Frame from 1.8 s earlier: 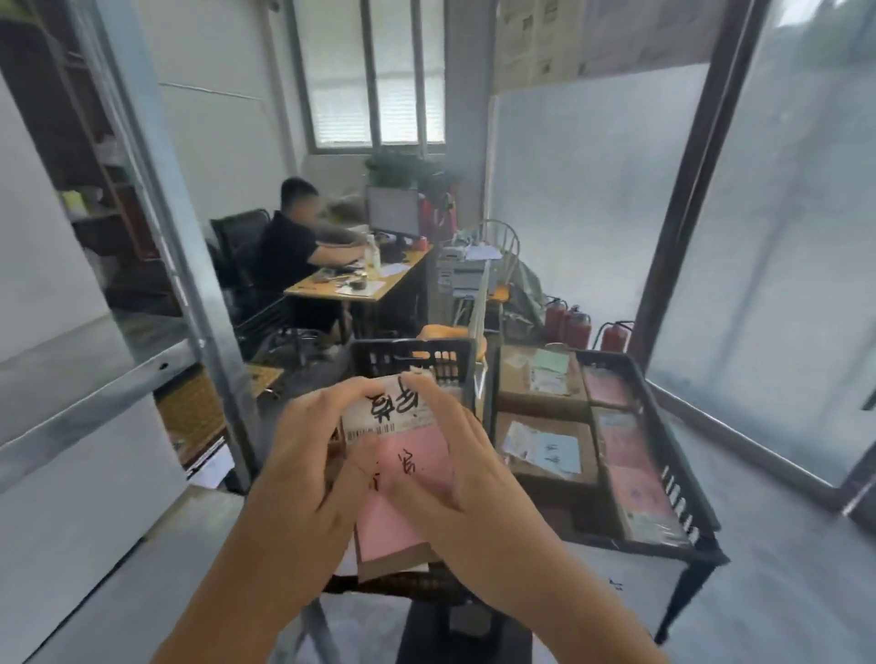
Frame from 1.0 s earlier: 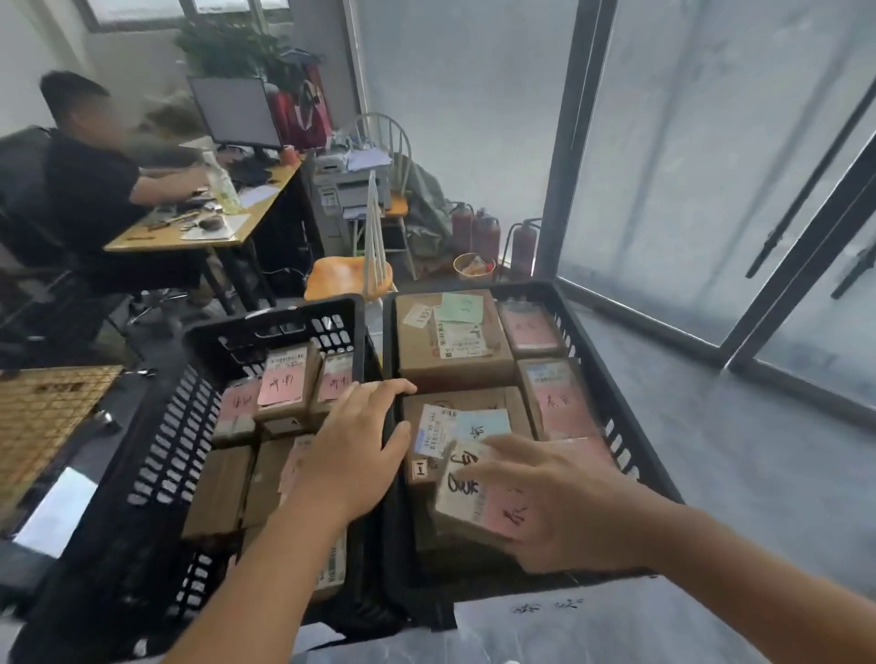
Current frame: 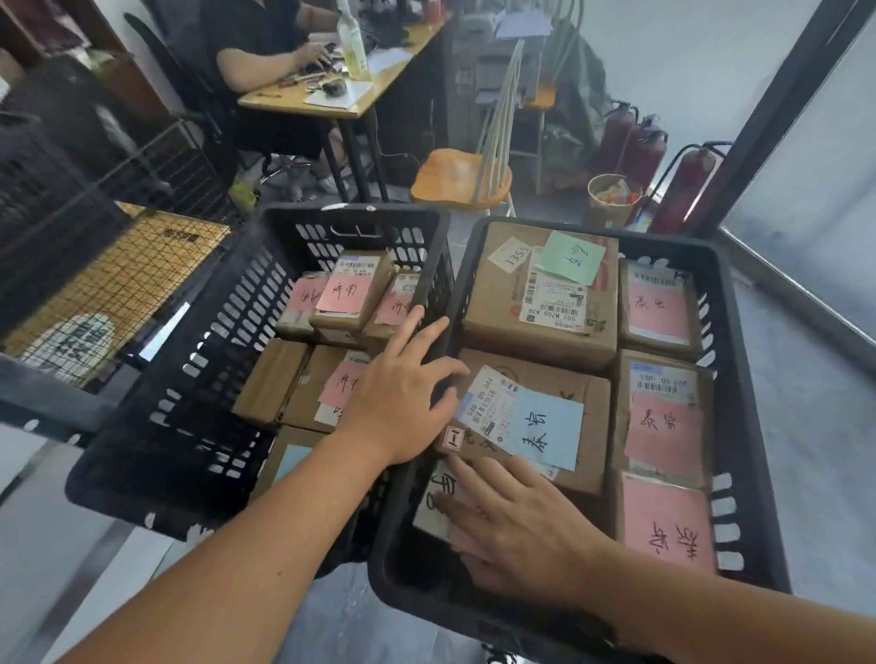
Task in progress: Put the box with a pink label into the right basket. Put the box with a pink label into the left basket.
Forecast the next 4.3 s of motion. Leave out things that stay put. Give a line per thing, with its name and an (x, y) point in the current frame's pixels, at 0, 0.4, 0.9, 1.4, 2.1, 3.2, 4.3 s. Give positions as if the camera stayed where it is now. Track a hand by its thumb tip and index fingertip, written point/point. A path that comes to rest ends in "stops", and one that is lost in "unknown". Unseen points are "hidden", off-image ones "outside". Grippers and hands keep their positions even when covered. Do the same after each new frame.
small cardboard box with pink note and bold black marker writing: (465, 518) (473, 513) (482, 541) stops
left hand: (453, 384)/(466, 370) (452, 384)/(466, 371) (393, 382)/(395, 326) outside unknown
right hand: (464, 552)/(449, 491) (484, 575)/(466, 506) (419, 404)/(399, 324) outside unknown

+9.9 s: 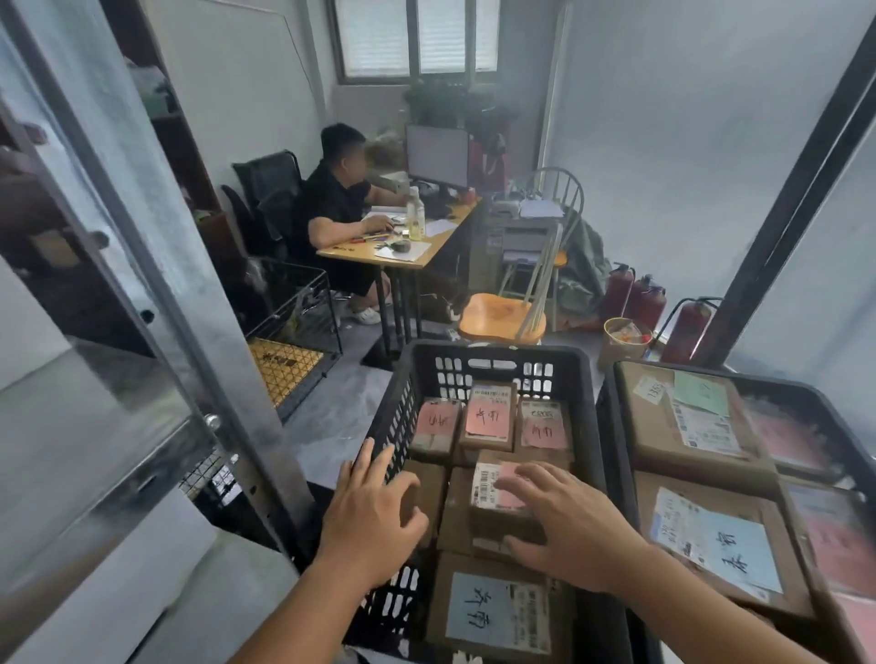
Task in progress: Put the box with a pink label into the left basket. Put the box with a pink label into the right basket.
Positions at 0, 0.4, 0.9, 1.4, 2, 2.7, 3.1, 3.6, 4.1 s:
left hand: (421, 503)/(422, 484) (434, 497)/(436, 461) outside/(331, 575) unknown
right hand: (499, 533)/(492, 473) (462, 538)/(446, 465) outside/(300, 655) unknown

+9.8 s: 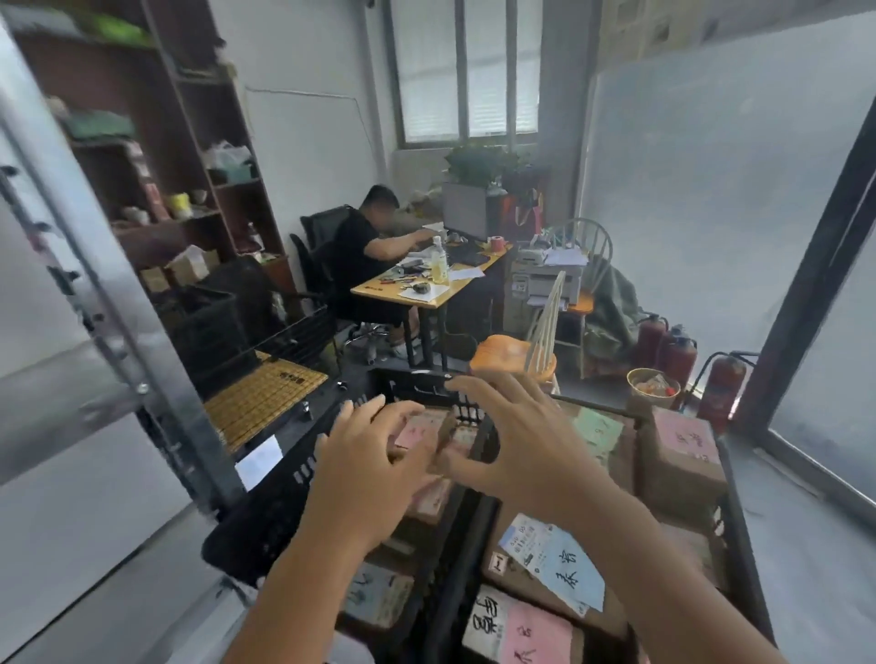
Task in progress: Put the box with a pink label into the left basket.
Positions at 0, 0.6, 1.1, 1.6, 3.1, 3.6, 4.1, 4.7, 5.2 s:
left hand: (431, 424)/(423, 405) outside unknown
right hand: (439, 445)/(446, 374) outside unknown

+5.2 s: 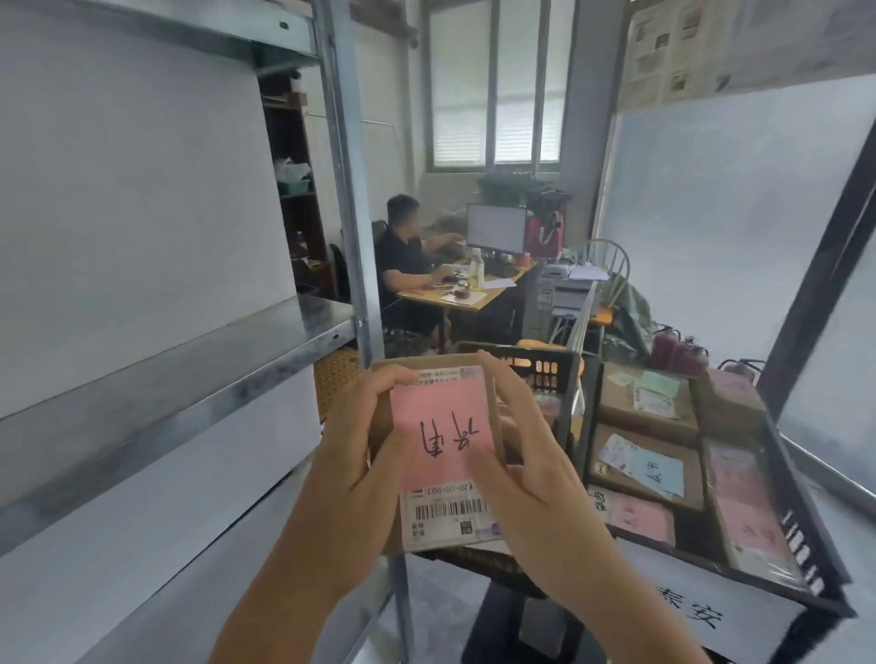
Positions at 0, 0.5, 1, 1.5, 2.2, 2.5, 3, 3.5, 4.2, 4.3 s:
yellow-taped cardboard box with pink note: (438, 455) (461, 390) (516, 345) (540, 359) (547, 375) (549, 381) (547, 381) (547, 381) (547, 381) hidden
left hand: (403, 421)/(424, 382) (452, 375)/(463, 355) (499, 327)/(512, 322) (458, 373)/(458, 356) (457, 389)/(460, 376) (456, 390)/(459, 379) (471, 366)/(472, 358) (483, 338)/(478, 327) (302, 452)/(286, 428) (223, 521)/(202, 491)
right hand: (473, 443)/(471, 363) (435, 406)/(460, 359) (488, 348)/(511, 320) (512, 357)/(541, 346) (525, 366)/(536, 361) (520, 380)/(536, 348) (501, 356)/(515, 328) (490, 343)/(490, 310) (322, 447)/(299, 396) (247, 516)/(218, 457)

